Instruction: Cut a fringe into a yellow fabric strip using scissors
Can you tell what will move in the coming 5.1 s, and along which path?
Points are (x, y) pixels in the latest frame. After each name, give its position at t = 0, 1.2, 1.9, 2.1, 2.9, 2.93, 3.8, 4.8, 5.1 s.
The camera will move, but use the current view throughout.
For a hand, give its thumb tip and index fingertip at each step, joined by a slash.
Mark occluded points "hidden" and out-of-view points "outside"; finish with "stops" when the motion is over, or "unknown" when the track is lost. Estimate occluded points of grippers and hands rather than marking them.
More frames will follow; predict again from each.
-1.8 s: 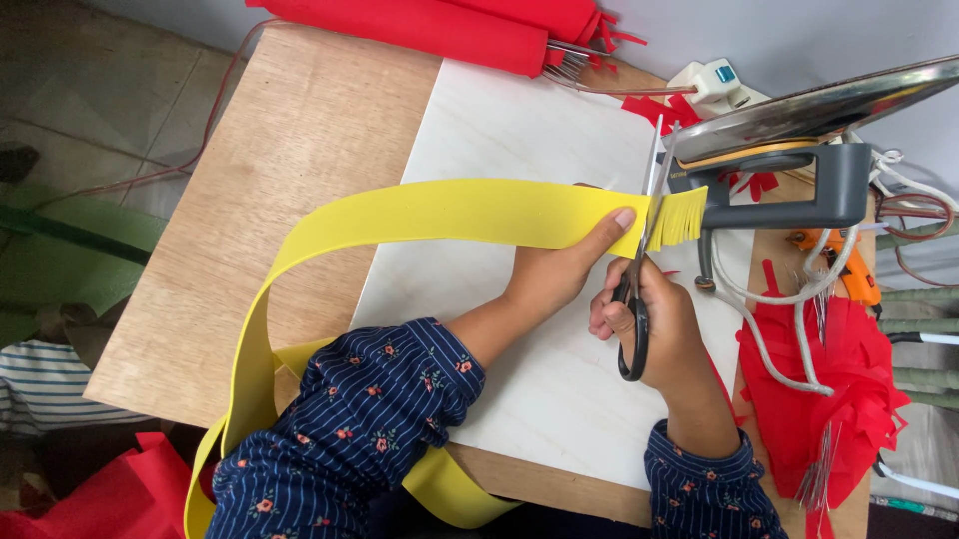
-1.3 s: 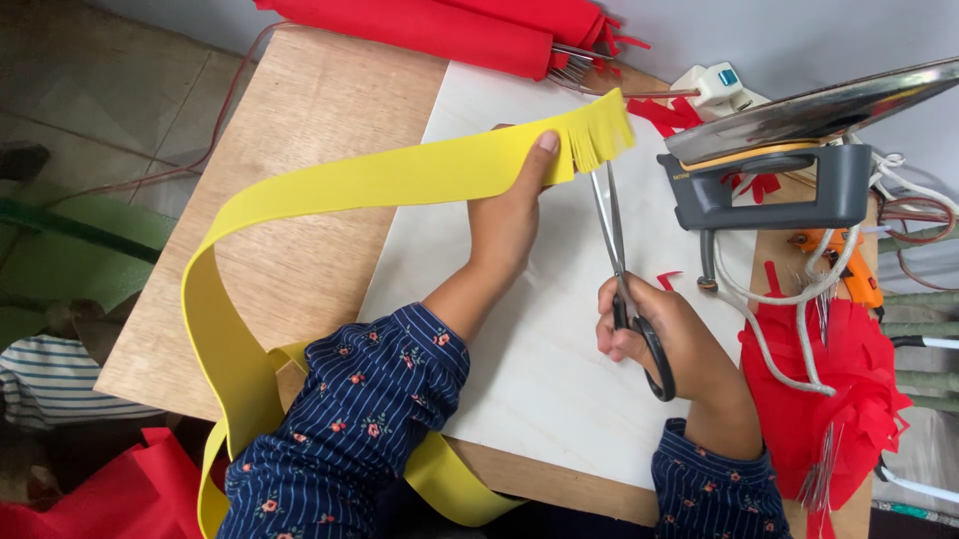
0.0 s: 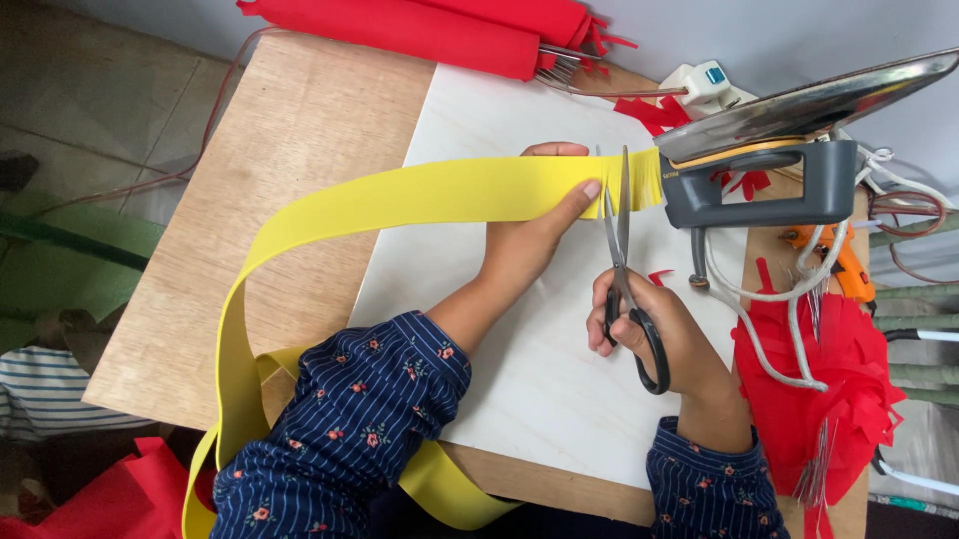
long yellow fabric strip: (382, 199) (386, 211) (390, 214) (389, 213) (387, 210) (387, 210) (396, 213) stops
black-handled scissors: (622, 273) (620, 271) (619, 264) (618, 264) (617, 257) (617, 257) (624, 256) stops
left hand: (595, 184)/(573, 146) (614, 191)/(595, 192) (613, 197)/(594, 198) (614, 200)/(595, 200) (612, 198)/(598, 197) (612, 198)/(598, 197) (622, 208)/(606, 203) (625, 209)/(613, 203) (626, 209)/(615, 203)
right hand: (601, 326)/(589, 308) (582, 329)/(594, 307) (580, 317)/(595, 305) (576, 315)/(592, 303) (577, 309)/(592, 300) (576, 309)/(593, 301) (583, 307)/(602, 302) stops

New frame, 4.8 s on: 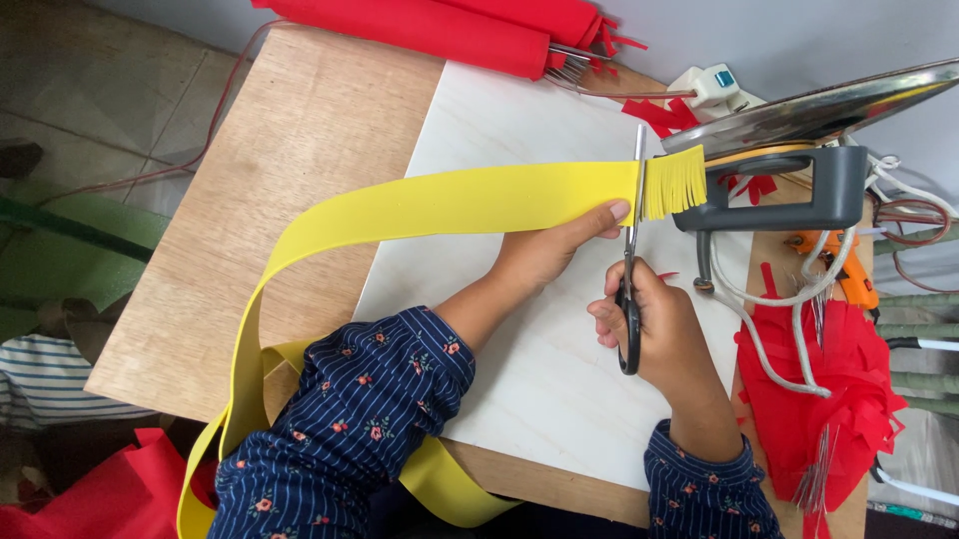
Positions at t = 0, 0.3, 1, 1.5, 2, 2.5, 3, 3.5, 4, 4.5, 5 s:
left hand: (633, 210)/(620, 204) (634, 210)/(622, 203) (633, 221)/(623, 201) (636, 220)/(624, 199) (636, 231)/(626, 211) (638, 229)/(628, 213) (632, 235)/(629, 225) (632, 237)/(634, 230) (619, 214)/(616, 207) (630, 210)/(624, 206) (632, 209)/(625, 200)
right hand: (585, 304)/(606, 300) (586, 304)/(607, 300) (591, 300)/(611, 298) (595, 303)/(613, 299) (603, 296)/(617, 296) (601, 293)/(615, 293) (609, 293)/(616, 295) (604, 292)/(615, 292) (594, 310)/(606, 296) (585, 308)/(604, 299) (587, 306)/(606, 300)

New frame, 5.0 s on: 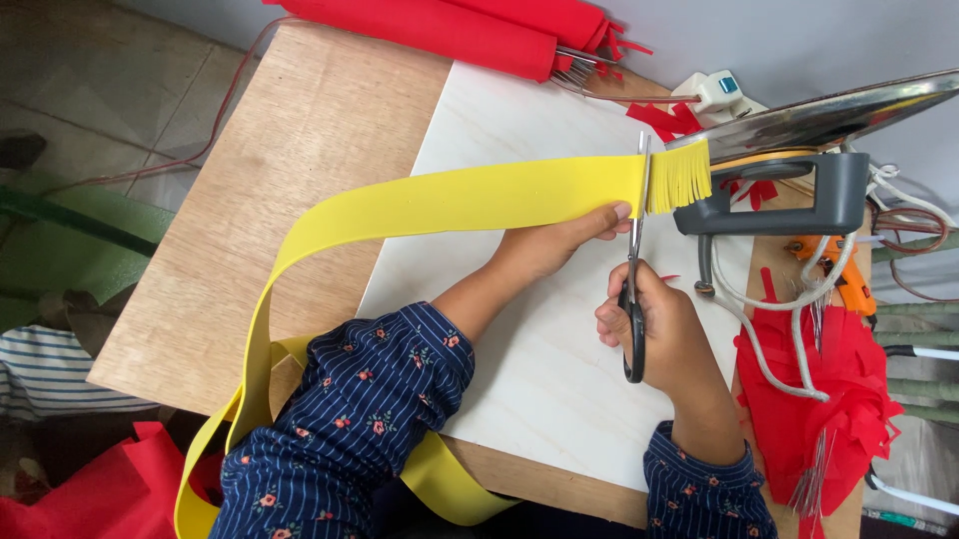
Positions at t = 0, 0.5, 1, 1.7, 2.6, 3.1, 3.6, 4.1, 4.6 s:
long yellow fabric strip: (411, 207) (409, 205) (408, 205) (406, 201) (412, 202) (420, 201) (434, 212) stops
black-handled scissors: (634, 259) (633, 257) (632, 255) (631, 255) (635, 254) (640, 256) (654, 255) stops
left hand: (638, 211)/(630, 202) (636, 210)/(630, 201) (626, 181)/(623, 188) (624, 182)/(622, 189) (630, 192)/(629, 197) (630, 198)/(629, 202) (645, 221)/(644, 222) stops
right hand: (590, 307)/(610, 301) (592, 304)/(609, 300) (587, 305)/(609, 300) (588, 305)/(609, 301) (593, 304)/(611, 303) (595, 311)/(613, 301) (610, 302)/(622, 296) stops

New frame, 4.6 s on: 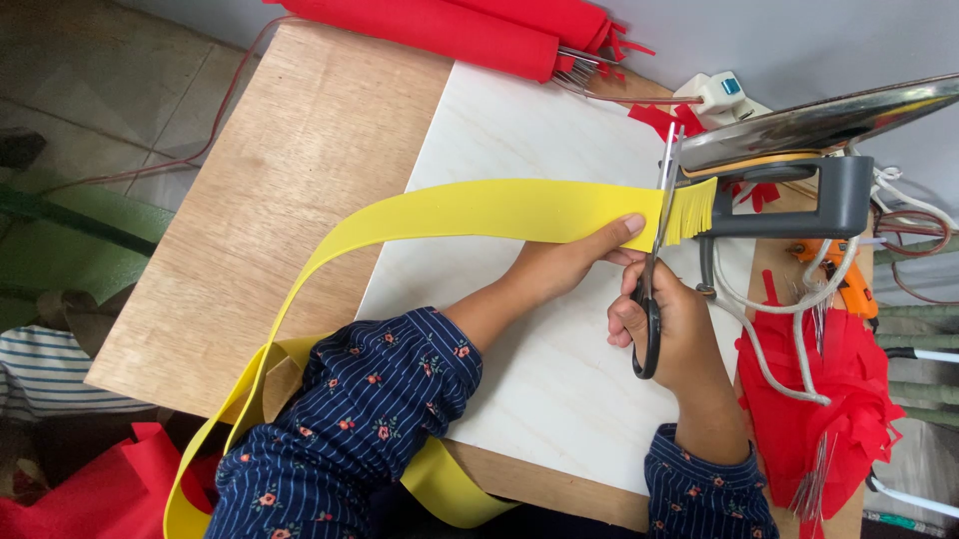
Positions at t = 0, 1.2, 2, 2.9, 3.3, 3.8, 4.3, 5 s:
long yellow fabric strip: (432, 211) (406, 208) (413, 215) (415, 212) stops
black-handled scissors: (653, 256) (634, 266) (635, 267) (636, 261) stops
left hand: (644, 223)/(643, 226) (626, 202)/(625, 205) (631, 215)/(625, 211) (636, 214)/(631, 205) (637, 210)/(635, 202) (638, 207)/(636, 199) (642, 206)/(638, 197) (645, 222)/(638, 209)
right hand: (610, 300)/(623, 297) (590, 318)/(613, 298) (595, 319)/(606, 303) (593, 310)/(609, 301) (590, 310)/(609, 301) (590, 307)/(610, 300) (592, 308)/(610, 302) (600, 315)/(616, 305)

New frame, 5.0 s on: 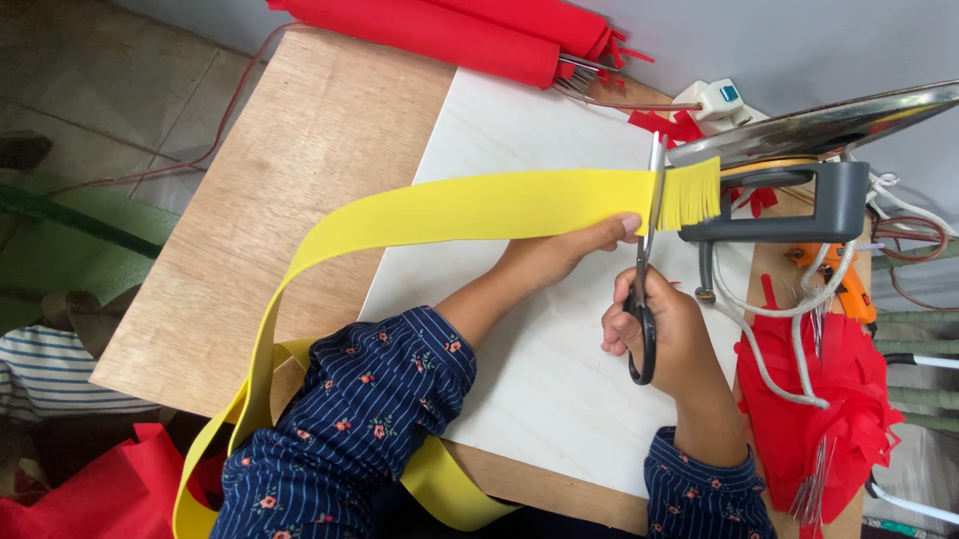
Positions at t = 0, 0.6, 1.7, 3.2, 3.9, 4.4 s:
left hand: (644, 225)/(638, 213) (650, 230)/(647, 220) (640, 204)/(635, 196) (637, 206)/(631, 194) (638, 207)/(629, 190) (650, 222)/(642, 208)

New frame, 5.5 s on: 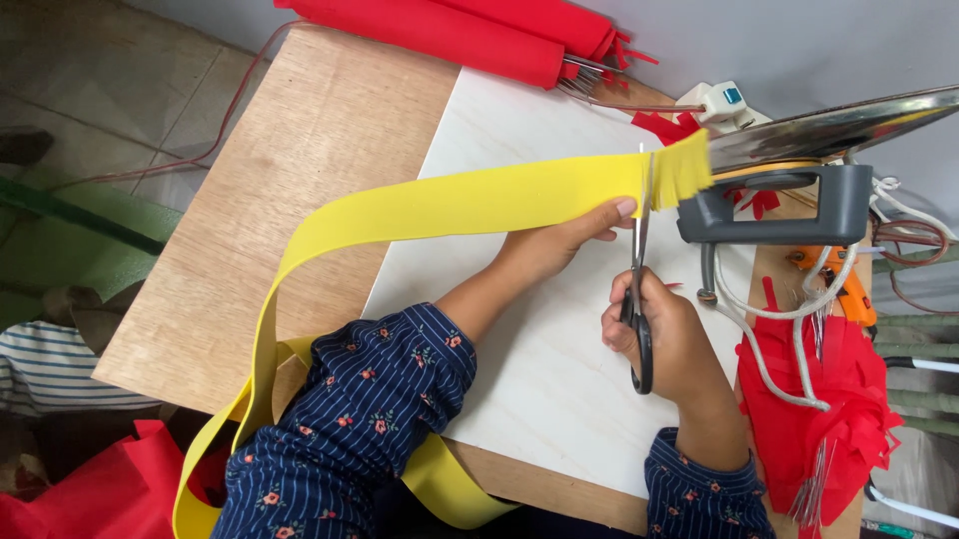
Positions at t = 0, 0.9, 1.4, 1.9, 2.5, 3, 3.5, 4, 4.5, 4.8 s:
left hand: (641, 204)/(635, 198) (643, 205)/(637, 192) (646, 204)/(635, 186) (655, 222)/(640, 199) (657, 218)/(647, 208) (653, 224)/(640, 209) (639, 206)/(624, 191) (641, 209)/(632, 203) stops
right hand: (594, 324)/(614, 303) (597, 315)/(615, 309) (595, 313)/(613, 308) (602, 307)/(619, 306) (601, 305)/(617, 305) (602, 307)/(619, 304) (590, 323)/(612, 308) (594, 315)/(614, 309) stops

